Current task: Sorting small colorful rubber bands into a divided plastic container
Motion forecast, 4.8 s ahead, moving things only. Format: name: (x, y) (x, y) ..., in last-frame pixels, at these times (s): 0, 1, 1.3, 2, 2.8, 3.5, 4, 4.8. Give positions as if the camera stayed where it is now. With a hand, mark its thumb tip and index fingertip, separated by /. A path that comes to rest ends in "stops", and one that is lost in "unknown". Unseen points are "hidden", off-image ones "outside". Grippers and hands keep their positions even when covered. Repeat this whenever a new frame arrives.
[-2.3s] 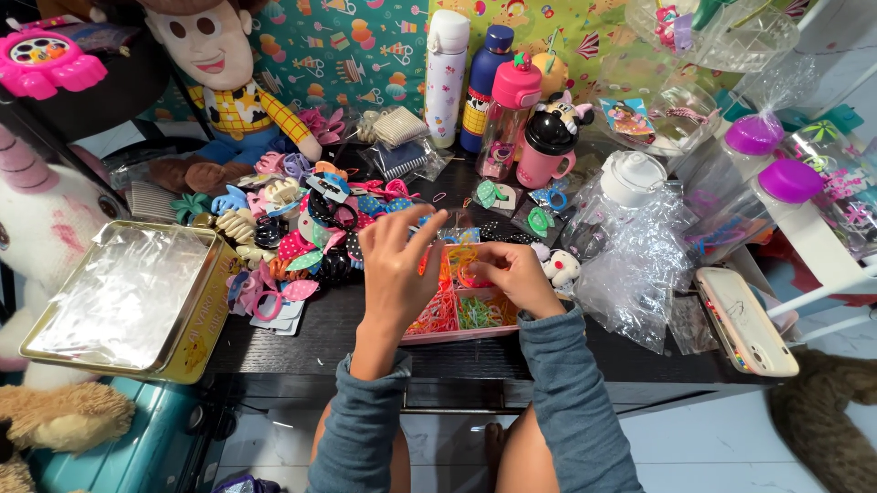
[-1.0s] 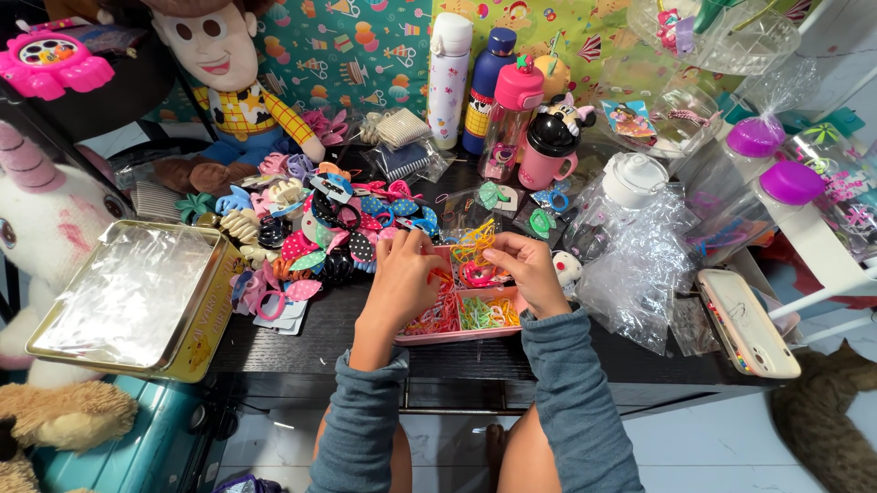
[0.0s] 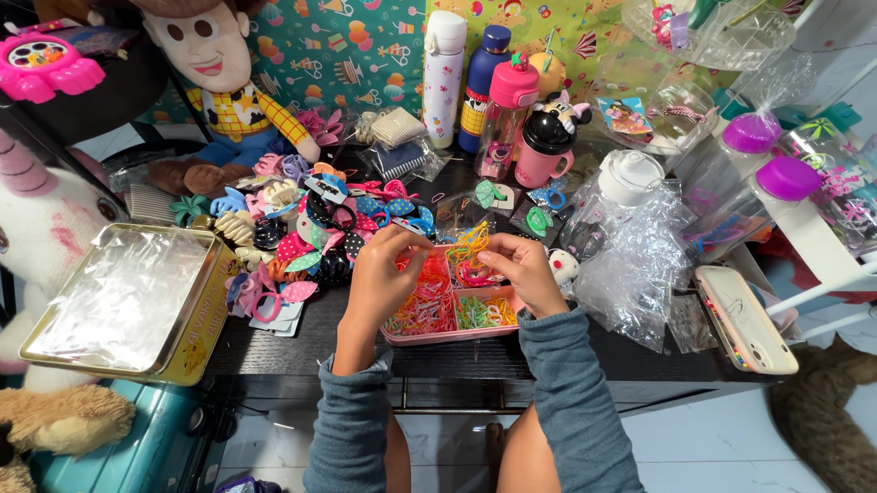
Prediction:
small clear plastic bag of yellow rubber bands: (469, 240) (471, 240) (470, 239) (469, 240) (469, 238) (470, 240) (459, 257) (466, 242)
left hand: (422, 254)/(432, 249) (412, 239)/(417, 221) (418, 276)/(418, 268) (418, 257)/(416, 258) (400, 249)/(409, 240) (423, 259)/(420, 259) (444, 238)/(443, 236) (388, 305)/(381, 293)
right hand: (476, 253)/(475, 249) (480, 251)/(479, 246) (481, 251)/(479, 243) (477, 253)/(476, 246) (481, 249)/(480, 242) (480, 252)/(478, 245) (464, 267)/(463, 257) (477, 256)/(475, 249)

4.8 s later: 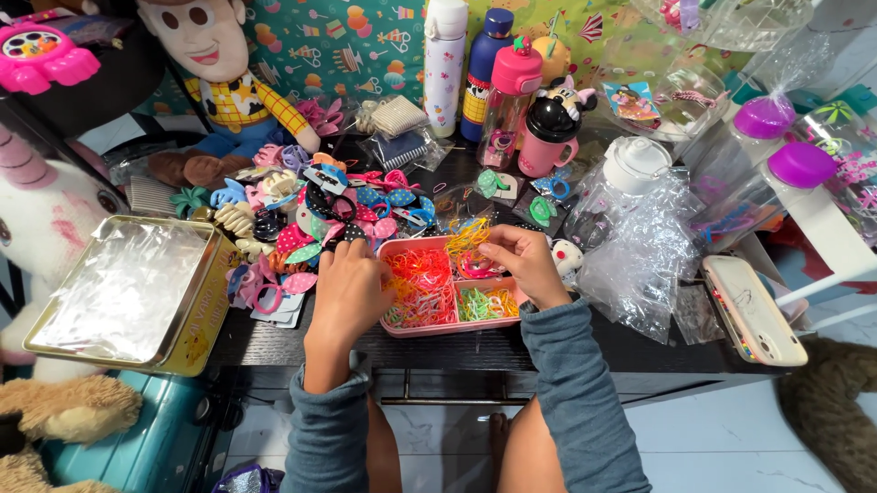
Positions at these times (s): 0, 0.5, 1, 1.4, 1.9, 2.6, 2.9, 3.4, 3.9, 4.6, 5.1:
small clear plastic bag of yellow rubber bands: (467, 233) (465, 237) (462, 246) (466, 235) (466, 233) (464, 238) (458, 248) (467, 233) (467, 233) (466, 235) (457, 247)
left hand: (389, 297)/(381, 285) (403, 247)/(400, 244) (448, 232)/(448, 214) (394, 235)/(409, 229) (402, 277)/(403, 270) (406, 240)/(408, 238) (449, 236)/(450, 231) (388, 259)/(402, 258) (400, 277)/(400, 273) (409, 291)/(409, 288) (422, 243)/(421, 239)
right hand: (478, 247)/(476, 240) (473, 250)/(472, 243) (465, 255)/(465, 250) (476, 244)/(475, 237) (476, 245)/(474, 237) (471, 251)/(469, 242) (463, 259)/(464, 252) (481, 245)/(478, 239) (480, 246)/(478, 240) (478, 248)/(476, 242) (470, 257)/(467, 250)

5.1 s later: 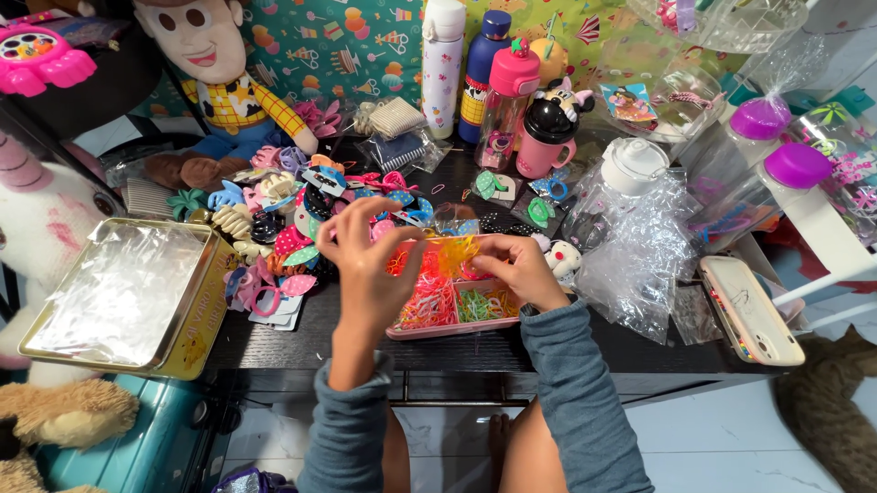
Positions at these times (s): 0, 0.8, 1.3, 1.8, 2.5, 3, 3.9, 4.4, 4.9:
left hand: (422, 243)/(421, 239) (394, 263)/(391, 259) (402, 261)/(394, 260) (385, 266)/(384, 262) (406, 245)/(407, 241) (402, 237)/(420, 222) (385, 269)/(382, 267) (404, 253)/(412, 246) (437, 237)/(452, 235)

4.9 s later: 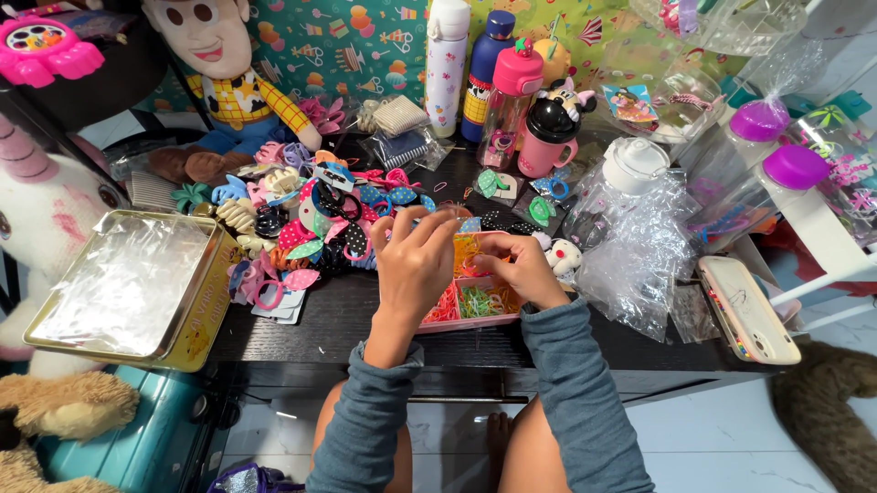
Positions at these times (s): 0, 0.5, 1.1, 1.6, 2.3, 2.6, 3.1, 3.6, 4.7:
small clear plastic bag of yellow rubber bands: (463, 248) (456, 231) (435, 237) (384, 216) (390, 217) (394, 221) (421, 235) (418, 229) (398, 225)
left hand: (444, 228)/(459, 226) (479, 252)/(477, 221) (457, 253)/(459, 234) (402, 226)/(404, 202) (410, 226)/(408, 205) (414, 228)/(413, 206) (442, 248)/(446, 223) (429, 234)/(443, 215) (390, 215)/(410, 203)
right hand: (470, 258)/(469, 251) (469, 245)/(466, 236) (459, 245)/(430, 221) (453, 247)/(433, 249) (409, 287)/(409, 285) (445, 243)/(445, 242) (451, 197)/(437, 201) (467, 195)/(435, 202) (417, 296)/(417, 296)

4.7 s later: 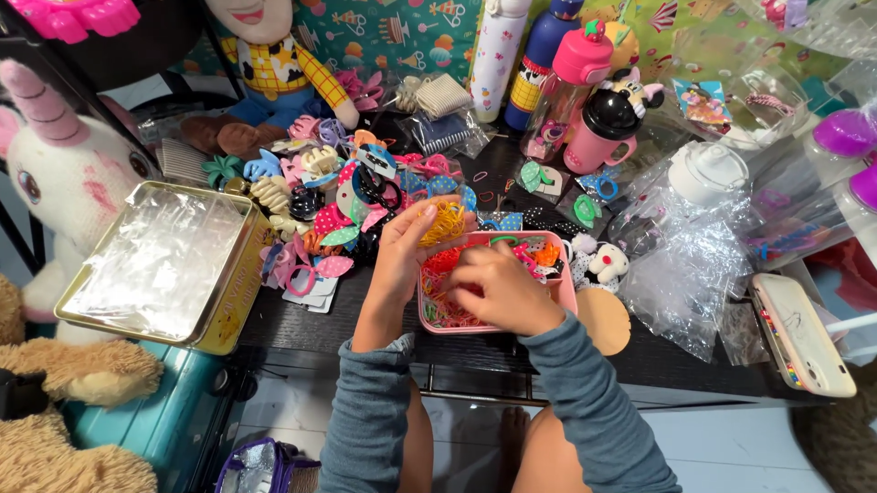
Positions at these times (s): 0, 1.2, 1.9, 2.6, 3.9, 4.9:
small clear plastic bag of yellow rubber bands: (443, 220) (497, 248) (456, 226) (450, 226) (484, 237) (508, 219)
left hand: (436, 210)/(456, 196) (495, 243)/(513, 229) (450, 216)/(466, 199) (444, 215)/(460, 196) (509, 251)/(508, 212) (508, 200)/(528, 199)
right hand: (454, 295)/(454, 295) (534, 215)/(528, 214) (511, 264)/(505, 259) (452, 312)/(458, 305) (525, 185)/(501, 187) (526, 198)/(523, 186)

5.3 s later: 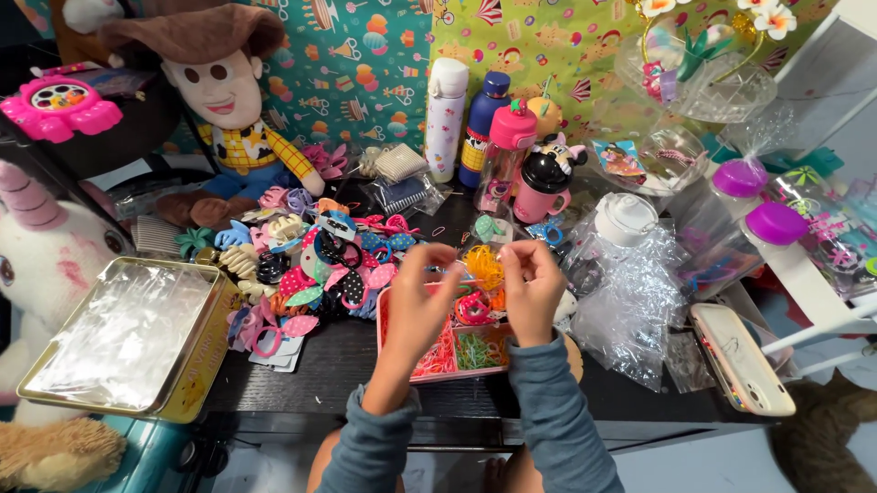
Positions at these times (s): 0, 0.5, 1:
small clear plastic bag of yellow rubber bands: (481, 264) (449, 273) (457, 291)
left hand: (463, 267)/(455, 252) (442, 265)/(441, 256) (437, 265)/(447, 273)
right hand: (506, 247)/(504, 250) (467, 290)/(443, 283) (479, 270)/(494, 242)

